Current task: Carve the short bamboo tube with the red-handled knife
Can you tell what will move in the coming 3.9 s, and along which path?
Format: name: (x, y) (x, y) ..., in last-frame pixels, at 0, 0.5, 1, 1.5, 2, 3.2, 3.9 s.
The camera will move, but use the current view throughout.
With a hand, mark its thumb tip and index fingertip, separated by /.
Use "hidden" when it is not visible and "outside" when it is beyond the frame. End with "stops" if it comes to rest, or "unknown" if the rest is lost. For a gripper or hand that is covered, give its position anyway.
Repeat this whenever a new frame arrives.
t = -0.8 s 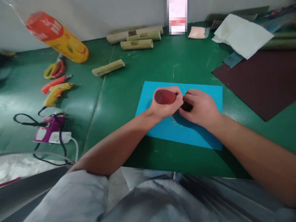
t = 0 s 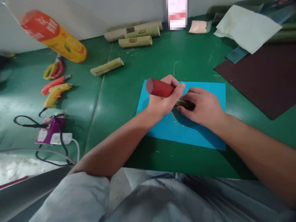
left hand: (185, 82)/(176, 93) (182, 83)/(174, 95) (182, 86)/(174, 94) (181, 88)/(174, 96) (182, 88)/(174, 96) (175, 87)/(170, 95) (174, 88)/(168, 94)
right hand: (179, 106)/(182, 106) (179, 106)/(182, 106) (179, 107)/(181, 104) (180, 106)/(181, 105) (180, 106)/(182, 105) (177, 107)/(178, 105) (190, 123)/(196, 97)

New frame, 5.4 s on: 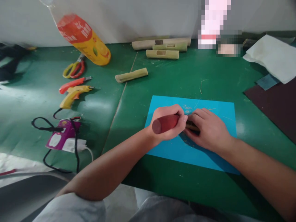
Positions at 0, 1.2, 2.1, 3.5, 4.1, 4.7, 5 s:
red-handled carving knife: (169, 123) (165, 112) (165, 117) (167, 121) (168, 122) (170, 119) (163, 108)
left hand: (186, 116)/(182, 123) (184, 110)/(180, 115) (186, 110)/(181, 117) (186, 115)/(183, 122) (187, 115)/(183, 122) (185, 116)/(182, 122) (183, 113)/(179, 121)

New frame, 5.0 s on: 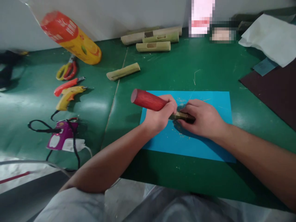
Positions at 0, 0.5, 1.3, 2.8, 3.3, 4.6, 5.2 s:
red-handled carving knife: (154, 102) (160, 111) (164, 116) (160, 101) (157, 106) (154, 101) (150, 106)
right hand: (180, 119)/(183, 119) (180, 118)/(182, 116) (180, 115)/(182, 115) (177, 117)/(180, 118) (178, 116)/(180, 115) (178, 115)/(179, 113) (183, 112)/(179, 108)

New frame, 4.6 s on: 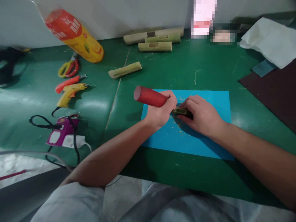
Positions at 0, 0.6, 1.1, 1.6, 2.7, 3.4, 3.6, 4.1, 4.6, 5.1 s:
red-handled carving knife: (155, 99) (151, 103) (148, 107) (161, 108) (167, 110) (162, 104) (162, 105) (163, 105) (168, 114) (162, 106)
short thin bamboo tube: (178, 111) (175, 110) (177, 111) (183, 114) (186, 114) (183, 113) (183, 113) (182, 113) (188, 116) (181, 113)
right hand: (179, 114)/(180, 112) (183, 110)/(179, 106) (184, 112)/(180, 108) (180, 114)/(180, 112) (180, 113)/(184, 116) (179, 115)/(183, 114) (179, 115)/(182, 114) (179, 115)/(182, 113) (181, 112)/(185, 116) (178, 114)/(181, 114)

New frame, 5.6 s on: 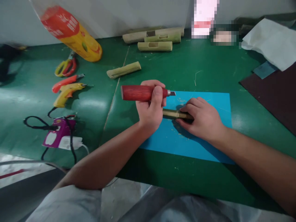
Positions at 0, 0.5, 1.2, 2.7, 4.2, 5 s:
red-handled carving knife: (147, 93) (146, 92) (146, 91) (170, 86) (146, 87) (159, 113)

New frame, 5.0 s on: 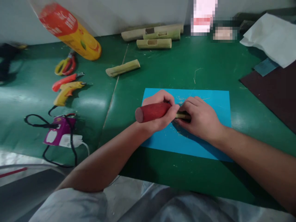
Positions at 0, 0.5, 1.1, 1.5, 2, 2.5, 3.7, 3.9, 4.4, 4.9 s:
red-handled carving knife: (157, 111) (158, 114) (157, 112) (161, 111) (171, 92) (168, 104) (165, 109) (170, 114) (169, 106) (151, 92)
short thin bamboo tube: (179, 115) (178, 115) (179, 115) (182, 115) (184, 112) (186, 113) (184, 110) (187, 109) (187, 107) (179, 106)
left hand: (178, 105)/(173, 107) (176, 108)/(178, 105) (175, 107)/(174, 112) (178, 107)/(177, 111) (183, 99)/(181, 103) (182, 103)/(180, 108) (182, 104)/(179, 107) (184, 108)/(182, 109) (184, 102)/(181, 108) (175, 96)/(170, 105)
right hand: (177, 116)/(180, 116) (177, 117)/(179, 115) (176, 116)/(180, 116) (178, 115)/(182, 115) (182, 115)/(185, 112) (181, 114)/(185, 113) (183, 111)/(184, 109) (184, 109)/(185, 109) (182, 108)/(187, 109) (180, 110)/(183, 108)

